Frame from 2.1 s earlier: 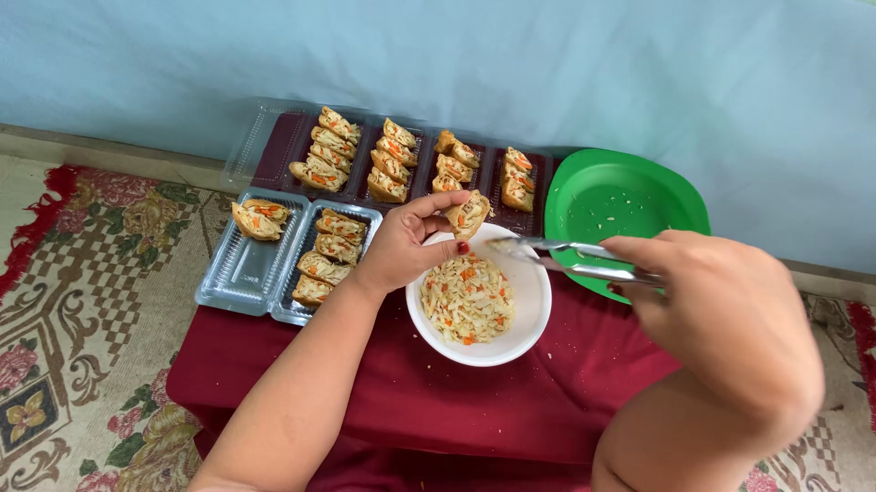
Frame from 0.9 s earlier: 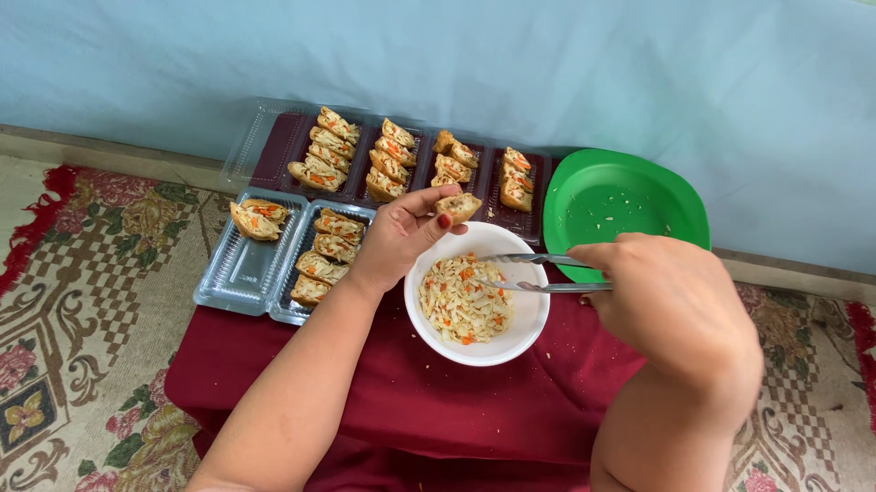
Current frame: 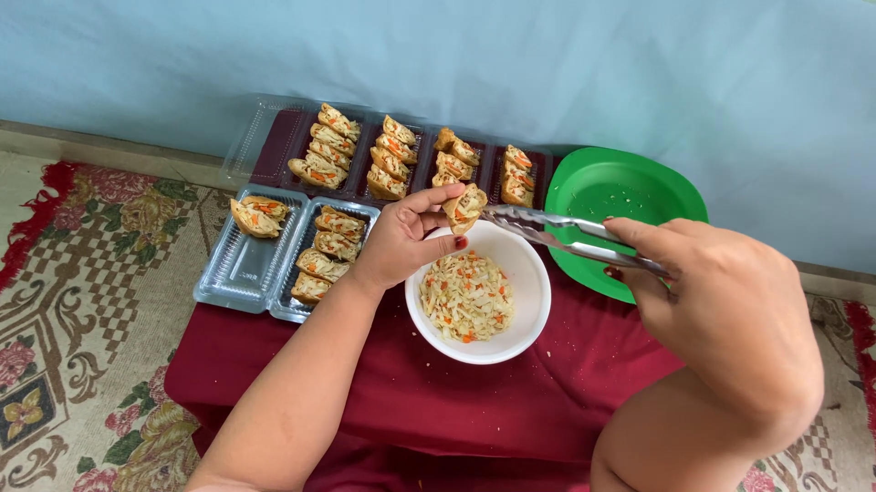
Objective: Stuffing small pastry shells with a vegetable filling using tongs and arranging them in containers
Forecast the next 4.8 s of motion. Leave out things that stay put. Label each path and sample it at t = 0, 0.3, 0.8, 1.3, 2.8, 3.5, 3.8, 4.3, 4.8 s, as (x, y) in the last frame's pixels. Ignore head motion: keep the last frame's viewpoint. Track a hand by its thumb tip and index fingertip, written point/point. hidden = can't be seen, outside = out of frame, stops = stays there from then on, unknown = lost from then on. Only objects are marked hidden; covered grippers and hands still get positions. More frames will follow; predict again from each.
metal tongs: (578, 236) (561, 219) (549, 291) (535, 284) (543, 297) (564, 225) (566, 224) (560, 234) (560, 242)
right hand: (628, 274)/(612, 227) (605, 253)/(593, 208) (611, 317)/(561, 272) (610, 303)/(550, 291) (628, 317)/(578, 321) (619, 253)/(596, 210) (625, 258)/(601, 210) (613, 267)/(586, 220) (614, 273)/(588, 229)

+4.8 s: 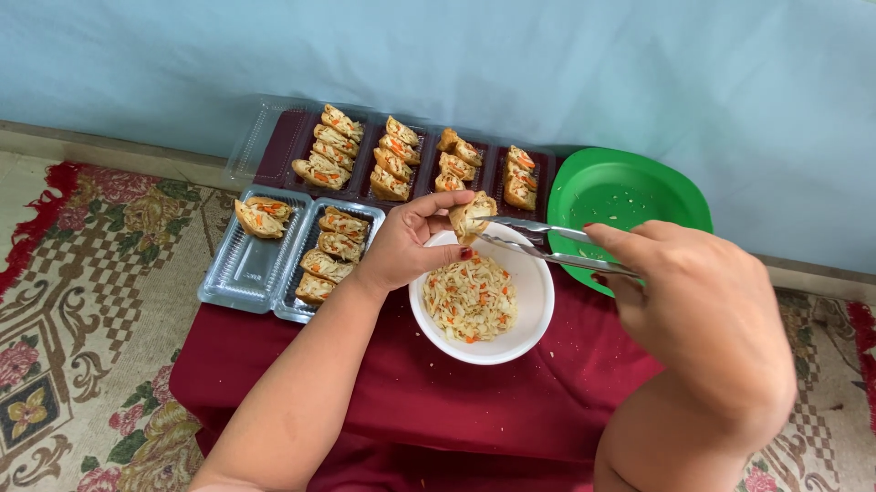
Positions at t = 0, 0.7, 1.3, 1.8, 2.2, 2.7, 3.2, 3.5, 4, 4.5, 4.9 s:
metal tongs: (564, 245) (566, 246) (573, 276) (511, 291) (573, 261) (567, 236) (577, 246) (563, 242) (574, 251) (562, 243) (577, 272)
right hand: (618, 275)/(592, 232) (608, 254)/(573, 203) (662, 323)/(603, 256) (576, 308)/(529, 282) (649, 291)/(605, 250) (636, 274)/(601, 219) (648, 286)/(610, 231) (632, 275)/(587, 236) (646, 295)/(604, 236) (629, 276)/(592, 242) (665, 308)/(602, 258)

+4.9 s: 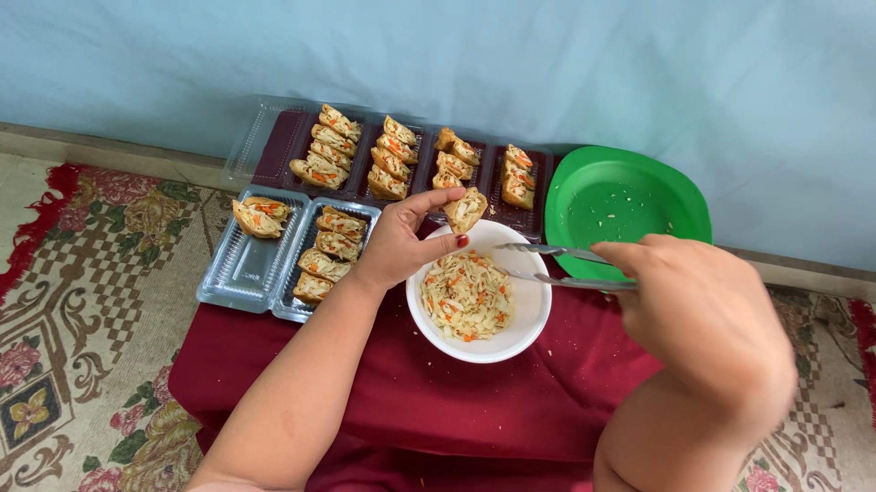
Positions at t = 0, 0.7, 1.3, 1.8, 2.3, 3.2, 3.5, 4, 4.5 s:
metal tongs: (575, 268) (559, 258) (563, 237) (559, 241) (564, 240) (525, 277) (519, 277) (557, 243) (560, 278)
left hand: (465, 241)/(463, 192) (464, 241)/(464, 194) (467, 253)/(473, 206) (466, 254)/(473, 206) (466, 254)/(472, 206) (464, 250)/(470, 203) (464, 247)/(468, 200) (466, 254)/(472, 206) (453, 231)/(462, 195)
right hand: (663, 302)/(600, 254) (639, 286)/(590, 251) (627, 272)/(594, 224) (632, 278)/(586, 230) (638, 280)/(600, 229) (601, 303)/(536, 272) (598, 304)/(537, 272) (638, 273)/(585, 235) (659, 309)/(586, 259)

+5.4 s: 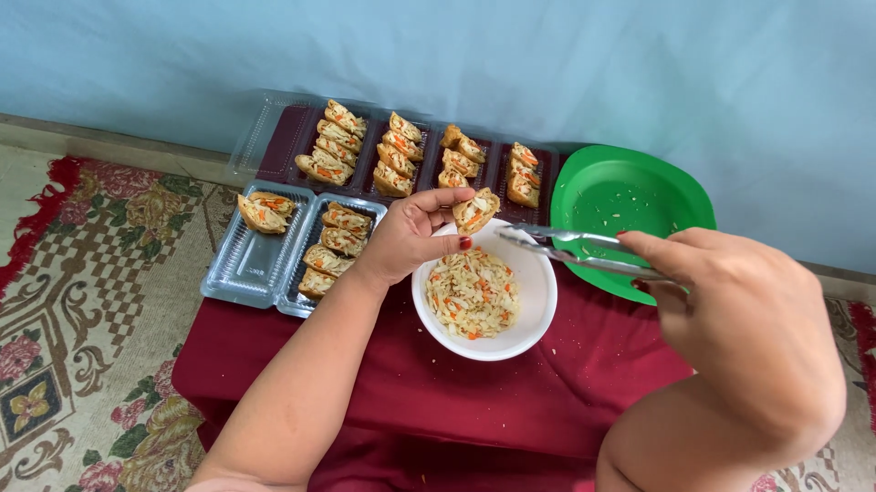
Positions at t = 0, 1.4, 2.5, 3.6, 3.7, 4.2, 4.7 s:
metal tongs: (586, 250) (569, 230) (576, 230) (580, 261) (566, 284) (525, 293) (577, 265)
left hand: (467, 245)/(471, 195) (461, 240)/(473, 199) (461, 232)/(470, 194) (455, 230)/(466, 191) (453, 230)/(465, 189) (459, 234)/(465, 189) (462, 237)/(470, 198)
right hand: (667, 283)/(626, 240) (636, 269)/(602, 215) (636, 280)/(614, 216) (671, 316)/(625, 243) (656, 321)/(595, 263) (593, 310)/(543, 279) (664, 294)/(608, 254)

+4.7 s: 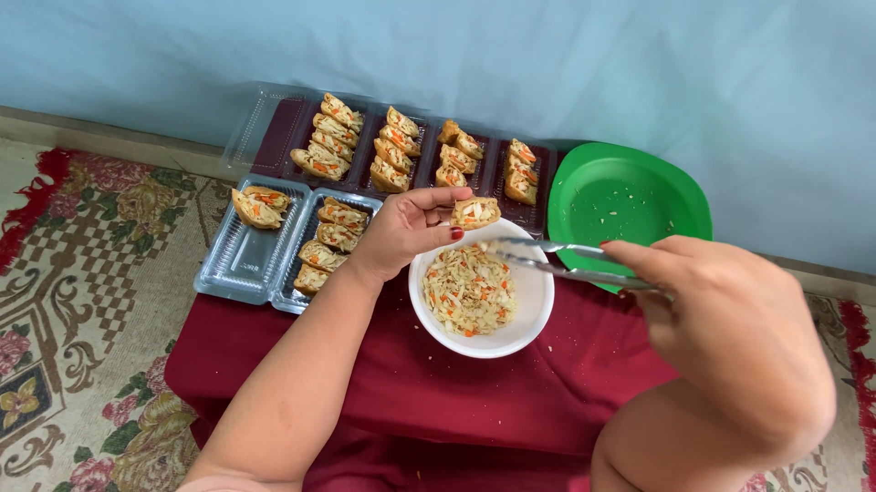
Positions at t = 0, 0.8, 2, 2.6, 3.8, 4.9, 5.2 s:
metal tongs: (575, 262) (574, 280) (581, 255) (565, 237) (573, 246) (573, 245) (563, 243)
right hand: (662, 292)/(607, 252) (671, 310)/(601, 265) (666, 285)/(617, 243) (638, 277)/(597, 221) (656, 284)/(608, 234) (657, 290)/(611, 233) (648, 285)/(596, 233)

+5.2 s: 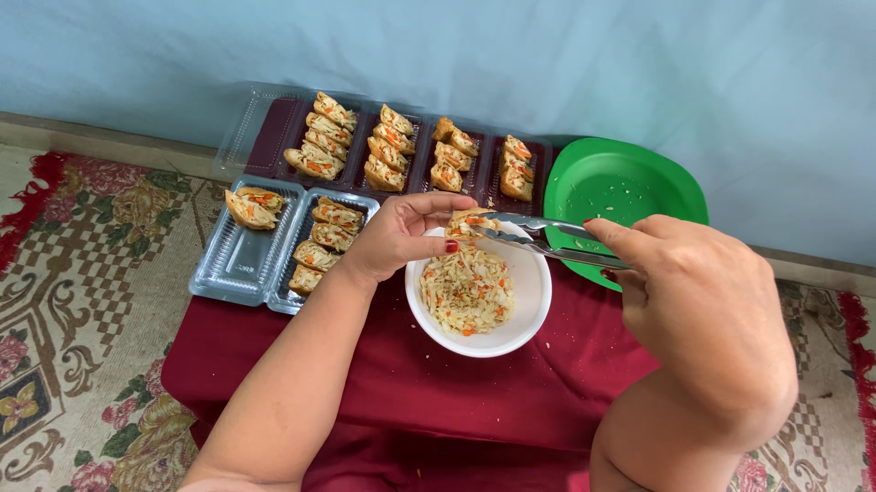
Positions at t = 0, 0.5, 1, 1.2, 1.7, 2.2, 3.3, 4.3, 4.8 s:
metal tongs: (558, 239) (564, 240) (562, 250) (561, 250) (586, 250) (504, 270) (556, 275) stops
stuffed pastry shell: (468, 224) (469, 223) (472, 225) (471, 225) (467, 218) (463, 209) (454, 274) (451, 286) (450, 290)
left hand: (454, 247)/(471, 204) (453, 245)/(469, 203) (452, 247)/(469, 205) (452, 248)/(471, 206) (451, 241)/(466, 199) (447, 234)/(454, 185) (449, 302)/(447, 261) (466, 303)/(456, 261) (469, 309)/(456, 274)
right hand: (644, 281)/(592, 228) (650, 272)/(600, 227) (649, 269)/(594, 238) (649, 271)/(594, 238) (668, 289)/(623, 232) (553, 292)/(530, 256) (480, 281)/(477, 275) (474, 300)/(472, 280) (474, 306)/(459, 288)

